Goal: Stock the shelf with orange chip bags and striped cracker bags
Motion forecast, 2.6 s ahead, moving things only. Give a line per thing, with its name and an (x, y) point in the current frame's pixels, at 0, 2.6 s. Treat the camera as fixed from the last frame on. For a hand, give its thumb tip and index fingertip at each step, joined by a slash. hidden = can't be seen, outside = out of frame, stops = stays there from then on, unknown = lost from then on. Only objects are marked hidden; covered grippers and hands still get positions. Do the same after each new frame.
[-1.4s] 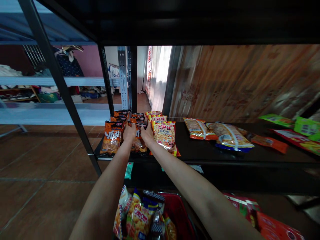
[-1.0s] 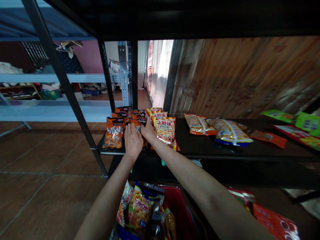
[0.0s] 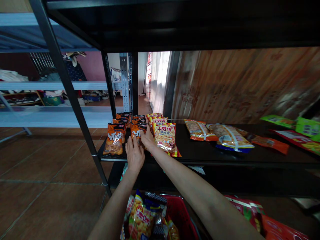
left hand: (140, 147)/(135, 136) (135, 129)/(127, 126)
right hand: (141, 130)/(146, 125) (143, 124)/(146, 123)

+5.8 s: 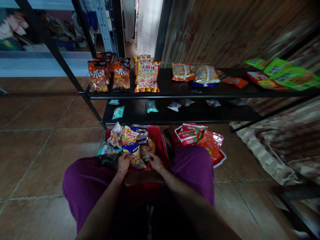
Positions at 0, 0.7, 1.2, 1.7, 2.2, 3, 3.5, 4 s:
blue and yellow snack bag: (134, 156) (135, 157) (133, 155) (133, 153) (134, 153) (131, 151) (129, 151) (128, 152)
clear pastry packet with dark checkered edges: (145, 151) (145, 151) (145, 151) (145, 150) (146, 149) (142, 146) stops
left hand: (130, 156)/(130, 154) (131, 161)/(131, 155) (133, 166)/(133, 156) (135, 165)/(132, 153) (136, 163)/(132, 153) (143, 155)/(131, 149) (139, 155)/(131, 148) (139, 155)/(131, 149)
right hand: (149, 159)/(145, 154) (149, 161)/(144, 156) (146, 166)/(141, 161) (148, 162)/(143, 161) (150, 163)/(144, 162) (144, 172)/(138, 166) (149, 150)/(148, 149) unknown

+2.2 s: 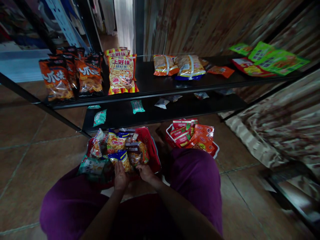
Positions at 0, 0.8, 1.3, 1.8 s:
blue and yellow snack bag: (122, 161) (117, 160) (115, 160) (114, 162)
clear pastry packet with dark checkered edges: (134, 155) (128, 153) stops
left hand: (124, 172)/(120, 161) (131, 164)/(118, 158) (126, 164)/(117, 157) (126, 164)/(117, 157)
right hand: (140, 170)/(134, 169) (133, 182)/(126, 176) (138, 155)/(138, 153) unknown

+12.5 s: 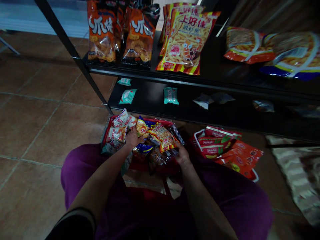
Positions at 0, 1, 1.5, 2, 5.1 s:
red and yellow striped cracker bag: (162, 137) (163, 136) (160, 134) (152, 132) (146, 129)
clear pastry packet with dark checkered edges: (161, 156) (160, 157) (159, 156) (154, 154) (151, 138)
yellow and blue snack bag with red logo: (143, 127) (136, 131) (137, 129) (131, 125) (131, 125)
left hand: (141, 135)/(135, 127) (128, 135)/(128, 135) (132, 139)/(132, 135) (151, 148)/(146, 133) (140, 143)/(140, 133)
right hand: (174, 142)/(174, 142) (175, 142)/(175, 141) (173, 139)/(172, 139) (159, 139)/(160, 136) (152, 147)/(150, 145)

